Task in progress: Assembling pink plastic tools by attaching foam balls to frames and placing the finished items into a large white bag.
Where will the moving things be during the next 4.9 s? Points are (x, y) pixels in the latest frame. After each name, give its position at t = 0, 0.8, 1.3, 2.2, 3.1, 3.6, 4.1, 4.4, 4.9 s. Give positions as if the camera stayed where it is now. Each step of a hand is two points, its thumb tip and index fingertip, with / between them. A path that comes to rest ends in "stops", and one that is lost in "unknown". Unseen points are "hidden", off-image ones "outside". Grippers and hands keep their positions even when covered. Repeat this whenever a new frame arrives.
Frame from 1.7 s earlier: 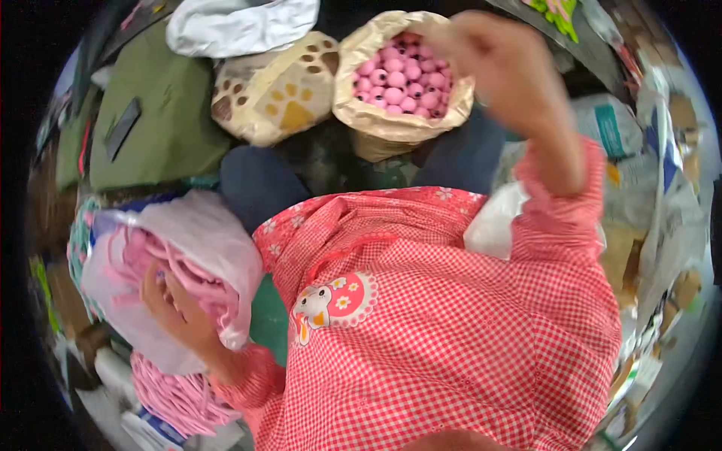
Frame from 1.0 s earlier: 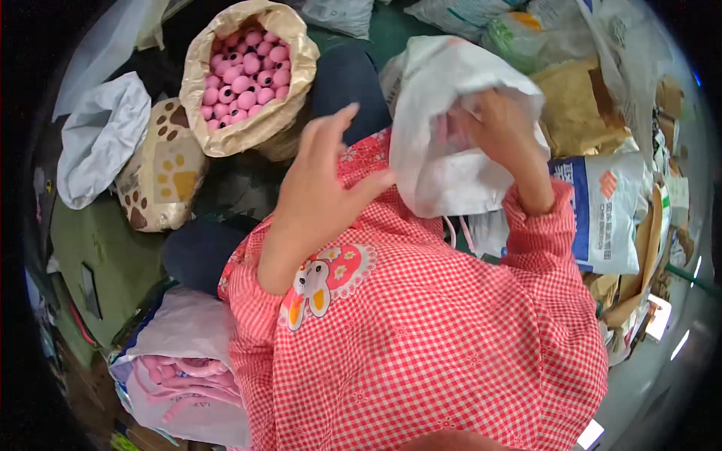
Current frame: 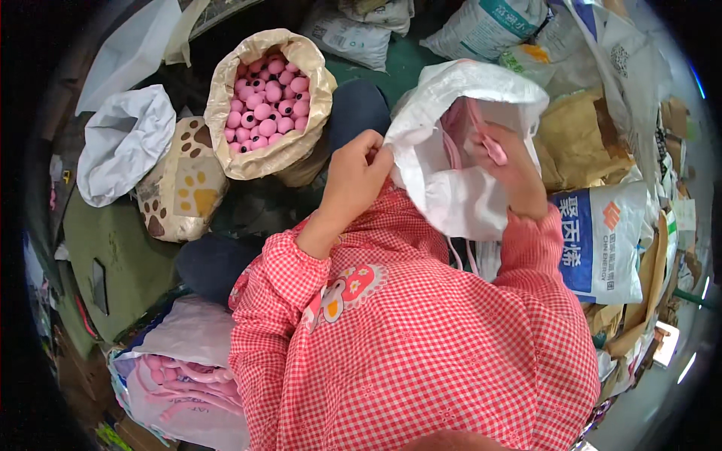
pink plastic massager frame: (483, 138) (181, 159) (186, 218) (189, 218) (192, 217) (193, 215) (205, 214) (200, 212) (187, 224)
pink foam ball: hidden hidden hidden (223, 97) (201, 213) (208, 213) (217, 222) (205, 233) (184, 237)
left hand: (389, 153)/(383, 156) (115, 223)/(144, 157) (153, 248)/(166, 241) (167, 245)/(179, 236) (170, 254)/(193, 234) (170, 258)/(196, 238) (183, 256)/(209, 243) (178, 254)/(201, 249) (178, 250)/(182, 239)
right hand: (486, 130)/(479, 118) (310, 225)/(283, 208) (257, 93)/(270, 89) (228, 71)/(210, 97) (211, 221)/(184, 212) (219, 217)/(190, 209) (232, 245)/(214, 230) (209, 229)/(188, 220) (198, 220)/(181, 216)

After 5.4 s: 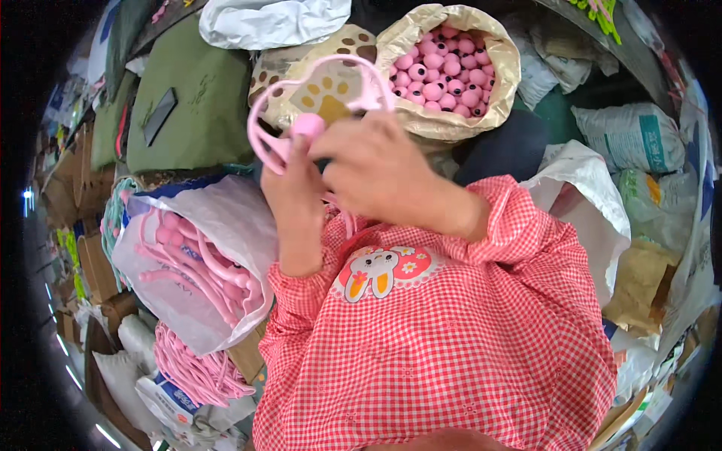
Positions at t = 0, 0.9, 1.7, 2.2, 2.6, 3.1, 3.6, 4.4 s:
pink plastic massager frame: (324, 124) (533, 105) (451, 100) (417, 91) (408, 111) (392, 129) (381, 141) (373, 138)
pink foam ball: (307, 129) (522, 72) (420, 77) (391, 93) hidden hidden hidden hidden
pink foam ball: hidden hidden (434, 105) (416, 124) (374, 114) (398, 143) (391, 159) hidden
left hand: (296, 134)/(300, 134) (437, 93)/(431, 78) (413, 124)/(407, 112) (422, 159)/(409, 120) (398, 131)/(379, 97) (410, 155)/(412, 126) (402, 172)/(406, 147) (390, 142)/(386, 119)
right hand: (344, 174)/(345, 169) (562, 107)/(561, 94) (448, 87)/(452, 70) (409, 122)/(429, 90) (430, 111)/(419, 109) (439, 124)/(425, 135) (425, 135)/(411, 142) (395, 111)/(409, 139)

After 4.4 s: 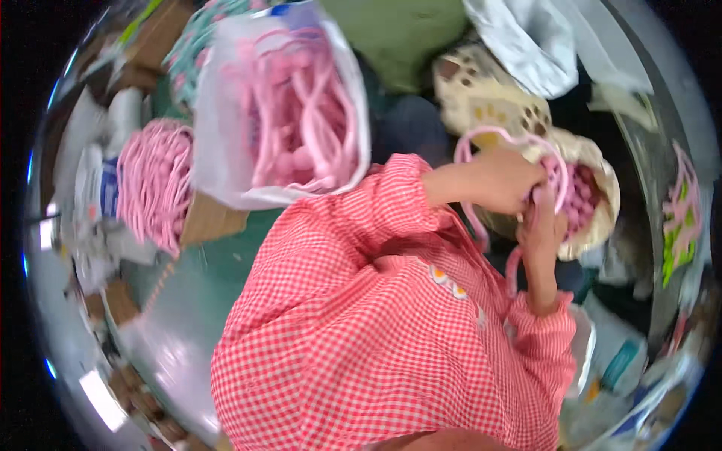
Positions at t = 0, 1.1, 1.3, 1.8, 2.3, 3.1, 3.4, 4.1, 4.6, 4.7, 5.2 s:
pink plastic massager frame: (510, 186) (407, 129) (382, 155) (290, 128) (270, 138) (308, 113) (280, 144) (289, 148) (277, 134) (278, 130) (291, 127)
pink foam ball: hidden hidden (332, 206) (274, 159) (254, 162) (262, 158) (265, 157) (277, 177) (264, 156) (263, 156) hidden
pink foam ball: hidden (338, 144) (328, 143) (298, 143) (273, 150) (291, 157) (281, 161) (299, 173) (282, 148) (283, 148) (303, 159)
left hand: (518, 201)/(526, 185) (317, 125)/(257, 89) (345, 130)/(322, 91) (234, 125)/(246, 125) (217, 172)/(206, 156) (286, 169)/(265, 139) (220, 182)/(186, 167) (220, 192)/(210, 173) (264, 207)/(244, 182) (306, 226)/(290, 202) (271, 197)/(268, 190)
right hand: (541, 188)/(528, 211) (492, 82)/(498, 57) (429, 81)/(432, 38) (315, 102)/(321, 72) (296, 114)/(304, 85) (321, 87)/(329, 62) (300, 90)/(296, 69) (307, 123)/(323, 116) (293, 98)/(311, 94) (297, 100)/(310, 95) (450, 105)/(459, 104)

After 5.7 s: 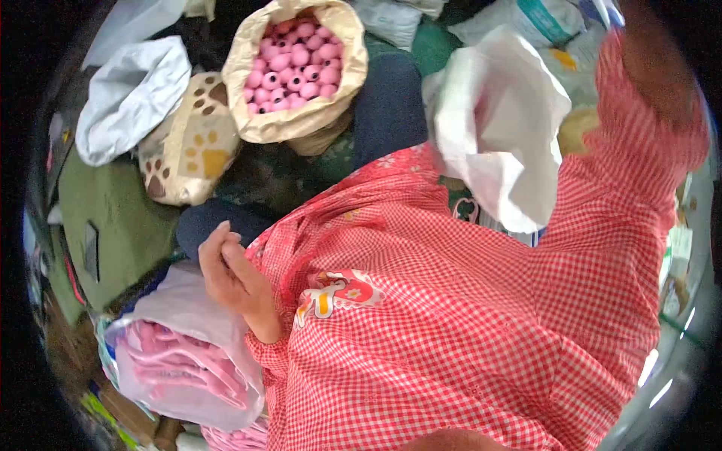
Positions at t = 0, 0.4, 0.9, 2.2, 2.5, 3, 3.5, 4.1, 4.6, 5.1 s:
pink plastic massager frame: hidden hidden hidden (206, 145) (156, 219) (187, 247) (213, 210) (171, 216) (203, 190) (190, 198)
pink foam ball: hidden hidden hidden hidden hidden hidden (241, 90) (226, 178) (232, 126) (232, 181)
left hand: (226, 247)/(223, 229) (242, 197)/(244, 183) (252, 217)/(250, 211) (258, 189)/(243, 160) (138, 333)/(143, 295) (160, 278)/(169, 266) (219, 229)/(217, 222) (225, 196)/(197, 197) (228, 201)/(205, 199) (220, 203)/(203, 200)
right hand: outside (478, 109)/(479, 104) (455, 99)/(458, 92) (289, 48)/(291, 110) (275, 131)/(280, 120) (267, 78)/(264, 71) (249, 103)/(228, 83) (242, 183)/(204, 170) (233, 149)/(220, 117) (234, 208)/(210, 175)

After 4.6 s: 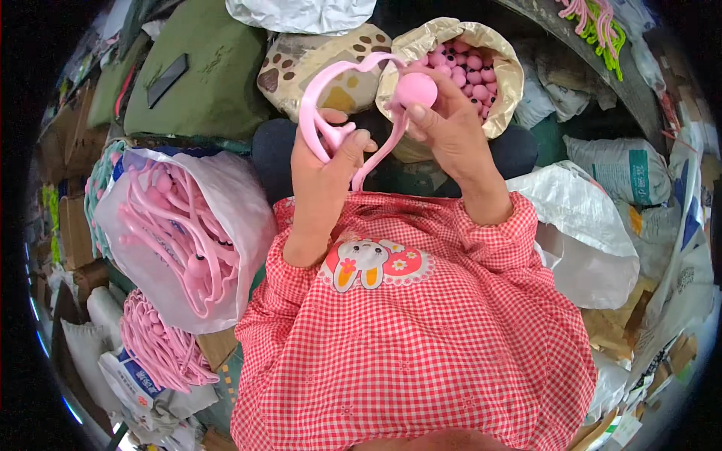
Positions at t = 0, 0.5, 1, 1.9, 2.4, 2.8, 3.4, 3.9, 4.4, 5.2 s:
pink plastic massager frame: (352, 113) (337, 109) (333, 114) (349, 119) (382, 142) (390, 129) (500, 102) (532, 124) (496, 108) (479, 106)
pink foam ball: (416, 91) (386, 128) (411, 113) (365, 131) (382, 158) (378, 141) (497, 70) (535, 94) (485, 76) (461, 79)
pink foam ball: hidden hidden hidden hidden hidden hidden hidden hidden (490, 107) (464, 115)
left hand: (368, 139)/(344, 121) (361, 135)/(343, 120) (297, 118)/(317, 123) (302, 119)/(325, 129) (344, 128)/(356, 132) (353, 116)/(358, 117) (434, 59)/(441, 67) (443, 79)/(451, 66) (487, 124)/(484, 94) (442, 114)/(442, 105)
right hand: (407, 107)/(409, 75) (370, 149)/(372, 108) (399, 122)/(391, 102) (356, 141)/(357, 115) (374, 179)/(364, 150) (371, 153)/(373, 125) (530, 113)/(517, 96) (546, 133)/(541, 122) (510, 112)/(493, 96) (468, 120)/(458, 101)

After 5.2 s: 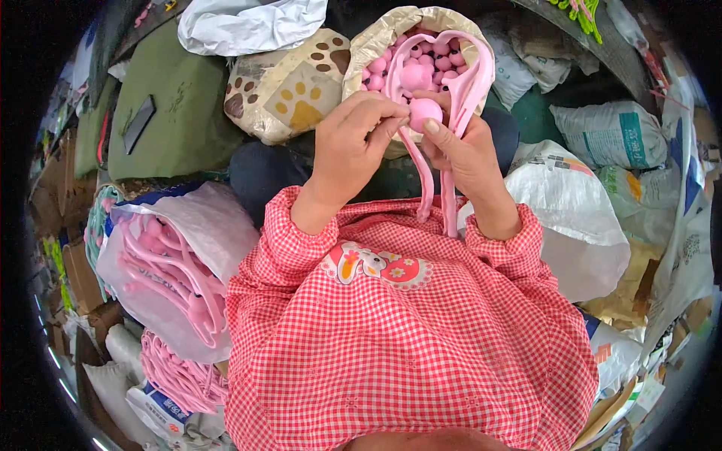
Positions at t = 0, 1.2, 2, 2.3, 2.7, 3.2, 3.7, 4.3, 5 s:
pink plastic massager frame: (440, 101) (408, 118) (391, 140) (386, 143) (375, 140) (356, 142) (334, 140) (316, 154) (304, 151)
pink foam ball: (424, 115) (390, 105) (391, 140) (384, 141) (377, 137) (363, 141) (348, 136) (325, 146) hidden
left hand: (400, 119)/(397, 110) (410, 122)/(402, 88) (395, 155)/(401, 127) (397, 160)/(399, 131) (394, 152)/(387, 129) (385, 152)/(374, 132) (368, 157)/(358, 132) (352, 173)/(339, 142) (311, 121)/(297, 114)
right hand: (428, 121)/(418, 100) (432, 122)/(424, 123) (421, 140)/(416, 139) (416, 136)/(404, 140) (405, 131)/(400, 135) (386, 138)/(386, 135) (366, 140)/(367, 142) (348, 143)/(342, 141) (310, 108)/(324, 130)

